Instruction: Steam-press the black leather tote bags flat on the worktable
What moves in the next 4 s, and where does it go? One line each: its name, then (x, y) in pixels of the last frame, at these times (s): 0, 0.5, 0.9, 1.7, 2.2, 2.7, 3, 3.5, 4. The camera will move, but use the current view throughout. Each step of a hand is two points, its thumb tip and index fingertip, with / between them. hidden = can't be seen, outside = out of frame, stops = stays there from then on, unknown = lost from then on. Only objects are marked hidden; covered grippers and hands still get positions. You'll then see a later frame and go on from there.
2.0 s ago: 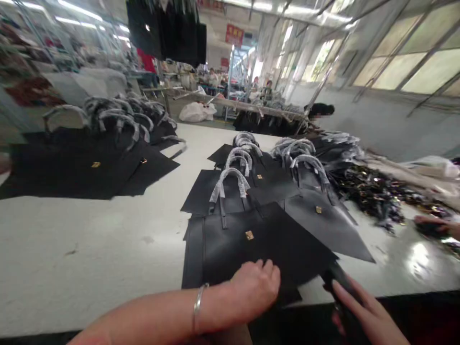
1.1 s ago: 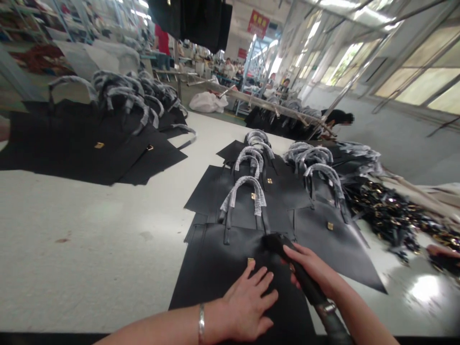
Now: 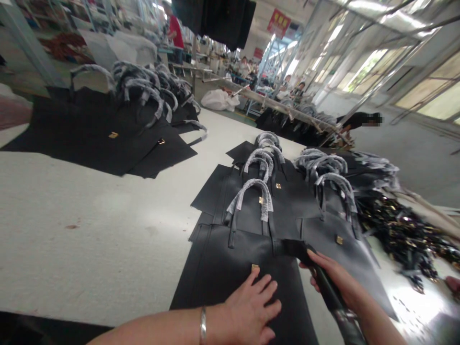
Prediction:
black handheld nozzle tool with hose: (322, 283) (282, 274) (254, 259) (241, 271) (236, 268) (235, 263) (233, 255) (240, 261) (226, 265)
black leather tote panel with gold clasp: (248, 295) (248, 295) (248, 295) (237, 302) (237, 296) (236, 294) (235, 294) (238, 298) (246, 294)
left hand: (277, 338)/(283, 303) (243, 286)/(247, 271) (234, 291)/(236, 264) (216, 241)/(218, 237) (216, 226)/(214, 230) (211, 243)/(214, 228) (211, 247)/(215, 227) (218, 264)/(219, 238) (218, 297)/(226, 272)
right hand: (304, 250)/(305, 256) (271, 259)/(270, 248) (240, 243)/(242, 236) (231, 270)/(240, 251) (227, 269)/(233, 250) (224, 266)/(235, 245) (221, 257)/(232, 238) (230, 257)/(239, 242) (206, 249)/(210, 242)

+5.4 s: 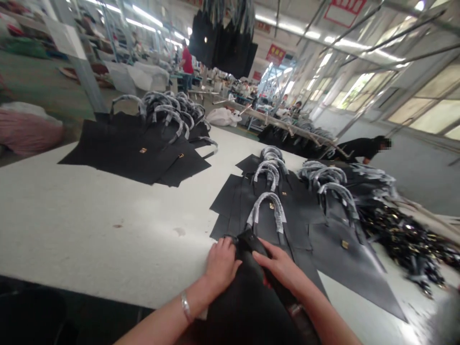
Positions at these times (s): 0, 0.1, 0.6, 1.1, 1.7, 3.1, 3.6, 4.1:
black handheld nozzle tool with hose: (275, 275) (277, 277) (329, 306) (324, 281) (337, 316) outside (348, 332) (310, 309)
black leather tote panel with gold clasp: (255, 305) (265, 309) (278, 307) (277, 303) (270, 298) (276, 321) stops
left hand: (239, 262)/(235, 252) (241, 256)/(234, 238) (239, 251)/(239, 242) (239, 251)/(239, 242) (241, 233)/(243, 235) (291, 320)/(296, 302) (291, 317)/(295, 299) (294, 328)/(290, 322)

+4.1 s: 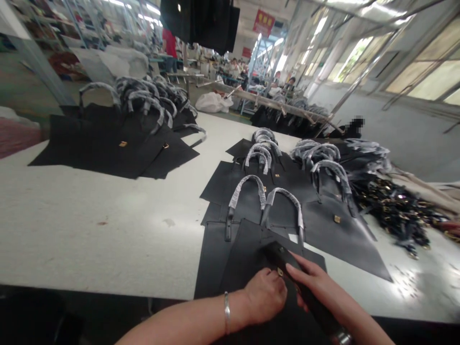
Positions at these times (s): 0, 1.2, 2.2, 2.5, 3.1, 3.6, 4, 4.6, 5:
black handheld nozzle tool with hose: (299, 282) (273, 225) (305, 263) (317, 277) (311, 251) (310, 255) (292, 250) (268, 253) (259, 247)
black leather tote panel with gold clasp: (272, 297) (268, 283) (249, 258) (178, 229) (130, 219) stops
left hand: (286, 300)/(282, 295) (244, 246)/(244, 248) (240, 207)/(239, 207) (163, 179)/(157, 171) (242, 275)/(252, 253) (243, 275)/(252, 254) unknown
right hand: (285, 264)/(282, 253) (260, 213)/(260, 206) unknown

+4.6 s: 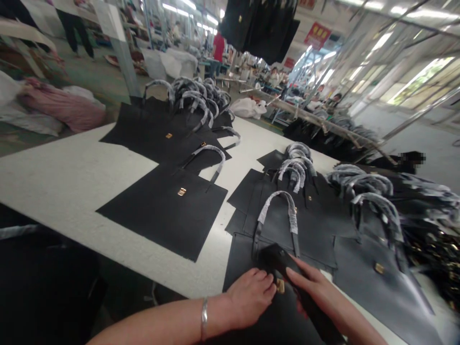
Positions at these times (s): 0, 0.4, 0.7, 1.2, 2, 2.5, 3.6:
black handheld nozzle tool with hose: (298, 286) (290, 275) (277, 256) (263, 244) outside outside (324, 327)
black leather tote panel with gold clasp: (275, 309) (275, 309) (272, 305) (267, 300) (273, 299) (257, 296) (247, 289)
left hand: (273, 302)/(277, 287) (271, 301)/(273, 291) (271, 302)/(270, 294) (263, 295)/(271, 285) (268, 242)/(264, 232) (336, 225)/(327, 223) (273, 296)/(276, 278)
right hand: (286, 265)/(283, 254) (273, 257)/(269, 249) (264, 240)/(264, 229) (248, 229)/(249, 217) outside outside (307, 295)/(300, 282)

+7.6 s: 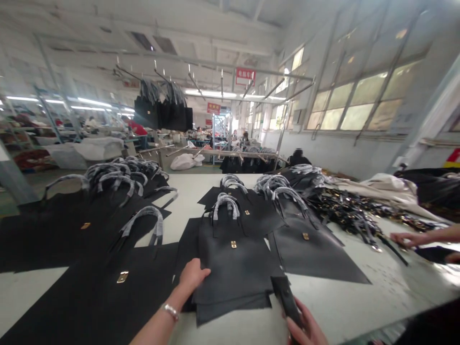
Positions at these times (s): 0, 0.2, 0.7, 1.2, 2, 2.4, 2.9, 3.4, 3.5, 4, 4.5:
black handheld nozzle tool with hose: hidden (307, 317) (285, 299) (280, 258) (266, 256) (264, 257) (241, 264) (228, 270) (223, 267) (220, 259) (199, 271)
stack of black leather tote panels: (234, 266) (231, 287) (221, 310) (225, 306) stops
left hand: (207, 269)/(202, 268) (197, 290)/(190, 290) (246, 324)/(247, 286) (249, 324)/(252, 293) (258, 332)/(257, 297) (260, 339)/(257, 298) (266, 320)/(266, 306) (242, 315)/(241, 303) (226, 313)/(224, 297) (224, 315)/(223, 302) (237, 320)/(233, 311)

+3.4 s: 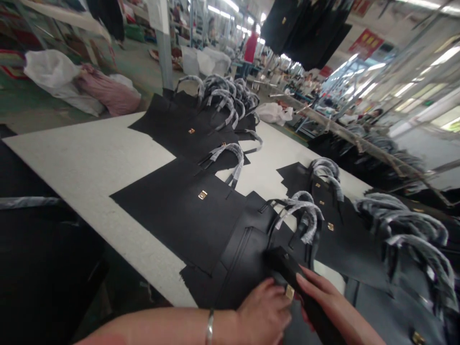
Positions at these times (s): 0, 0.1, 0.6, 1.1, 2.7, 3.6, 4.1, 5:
black handheld nozzle tool with hose: (302, 289) (298, 281) (299, 269) (273, 262) (276, 270) (274, 302) (272, 305) (281, 309)
stack of black leather tote panels: (266, 299) (266, 299) (266, 299) (266, 299) hidden (280, 327) stops
left hand: (292, 342)/(291, 323) (279, 326)/(278, 301) (275, 323)/(276, 305) (275, 325)/(274, 312) unknown
right hand: (292, 269)/(287, 262) (287, 259)/(283, 255) (288, 247)/(287, 248) (259, 240)/(258, 239) (263, 244)/(262, 242) (273, 308)/(273, 281) (273, 312)/(275, 281) (283, 306)/(283, 275)

